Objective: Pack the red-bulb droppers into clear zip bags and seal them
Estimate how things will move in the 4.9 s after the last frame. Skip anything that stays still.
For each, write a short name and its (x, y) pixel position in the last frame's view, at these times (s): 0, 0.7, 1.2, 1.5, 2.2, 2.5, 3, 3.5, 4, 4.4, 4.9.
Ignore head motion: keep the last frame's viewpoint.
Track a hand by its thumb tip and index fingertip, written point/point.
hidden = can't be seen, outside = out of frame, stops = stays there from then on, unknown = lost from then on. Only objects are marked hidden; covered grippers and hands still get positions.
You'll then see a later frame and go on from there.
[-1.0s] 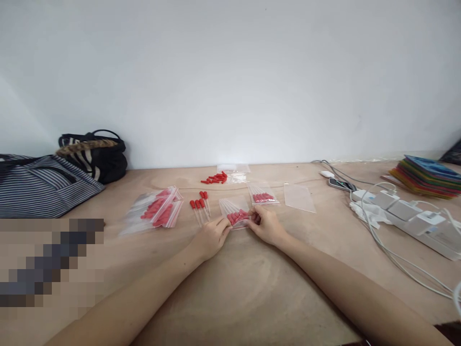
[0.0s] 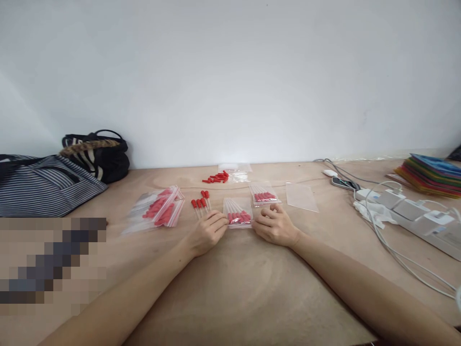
clear zip bag of red droppers: (238, 212) (238, 212) (237, 212) (236, 212) (240, 214) (240, 211) (270, 193) stops
clear zip bag with red seal line: (301, 196) (301, 196) (301, 196) (301, 196) (301, 196) (301, 196) (301, 196) (283, 201) (248, 210) (208, 263) (210, 252)
left hand: (229, 226)/(230, 229) (232, 227)/(235, 228) (236, 228)/(240, 229) (238, 230)/(242, 231) (231, 230)/(223, 236) (229, 232)/(228, 226) (226, 233)/(231, 232) (225, 235)/(229, 237) (224, 224)/(227, 216) (209, 244)/(214, 228) (236, 273)/(234, 231)
right hand: (255, 223)/(259, 228) (254, 223)/(253, 227) (244, 226)/(244, 231) (244, 227)/(245, 233) (260, 224)/(257, 229) (256, 218)/(255, 221) (279, 200)/(284, 199) unknown

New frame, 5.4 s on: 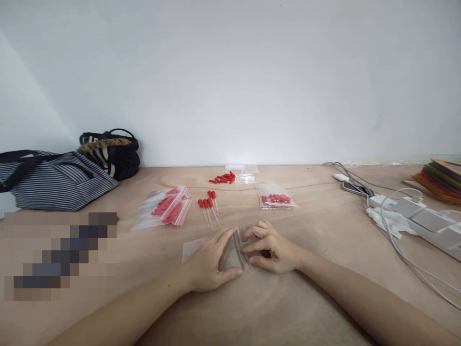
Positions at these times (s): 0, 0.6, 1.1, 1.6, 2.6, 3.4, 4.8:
clear zip bag with red seal line: (218, 251) (220, 250) (216, 250) (214, 248) (220, 234) (222, 237) (227, 248)
red-bulb dropper: (203, 210) (203, 210) (203, 210) hidden hidden (268, 222) (236, 248)
red-bulb dropper: (212, 209) (212, 209) (212, 209) (228, 209) (253, 209) (256, 214) (256, 214)
red-bulb dropper: (215, 201) (215, 201) (215, 201) (213, 197) (251, 204) stops
red-bulb dropper: (212, 198) (212, 198) (212, 198) (210, 196) (248, 204) stops
left hand: (238, 273)/(240, 230) (235, 267)/(235, 226) (229, 269)/(236, 234) (229, 271)/(235, 235) (235, 252)/(237, 219) (237, 253)/(237, 218) (213, 261)/(218, 230)
right hand: (251, 264)/(240, 256) (255, 296)/(231, 256) (211, 209)/(220, 192) (212, 202)/(213, 194) (255, 211)/(259, 209) (277, 212)/(281, 211) (250, 255)/(256, 241)

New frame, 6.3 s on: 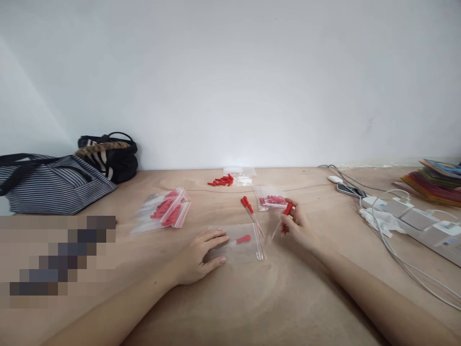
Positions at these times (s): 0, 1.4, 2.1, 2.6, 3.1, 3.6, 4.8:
red-bulb dropper: (282, 219) (231, 230) stops
red-bulb dropper: (254, 215) (252, 213) (273, 208) (274, 214) (263, 222) (243, 234) (236, 236)
right hand: (280, 214)/(284, 199) (251, 216)/(250, 218) (271, 196)/(270, 192) (279, 203)/(280, 204) (268, 215)/(272, 216) (253, 235)/(251, 233) (251, 205)/(249, 204)

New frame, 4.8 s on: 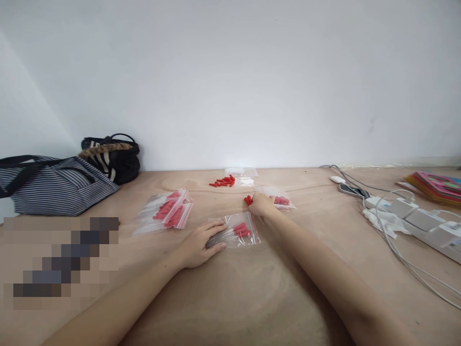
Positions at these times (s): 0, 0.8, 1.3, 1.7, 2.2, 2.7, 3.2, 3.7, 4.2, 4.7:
red-bulb dropper: (253, 205) (230, 230) (230, 231) (231, 231) (253, 217) (267, 215) (277, 212) (253, 219) (244, 220) (236, 224)
red-bulb dropper: (250, 206) (226, 233) (224, 238) stops
right hand: (253, 206)/(251, 205) (234, 220)/(230, 220) (226, 229)/(227, 230) (228, 225)/(226, 225) (260, 213)/(255, 216) (275, 213)/(267, 213) (288, 210)/(280, 210) (262, 219)/(254, 220) (251, 220)/(247, 217) (249, 213)/(247, 211)

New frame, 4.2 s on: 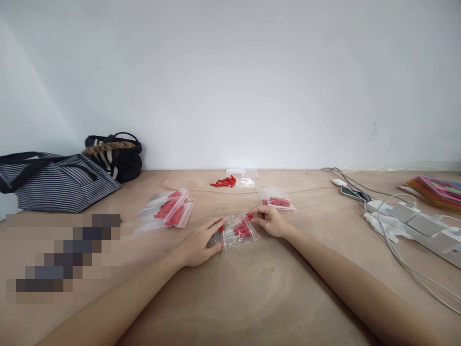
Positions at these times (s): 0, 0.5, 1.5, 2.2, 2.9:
red-bulb dropper: (245, 220) (236, 224) stops
red-bulb dropper: (223, 237) (223, 237) (275, 220) (281, 220) (261, 237)
right hand: (251, 220)/(247, 217) (250, 213)/(248, 212) (276, 213)/(275, 214) (282, 219)/(278, 219) (264, 239)/(258, 236)

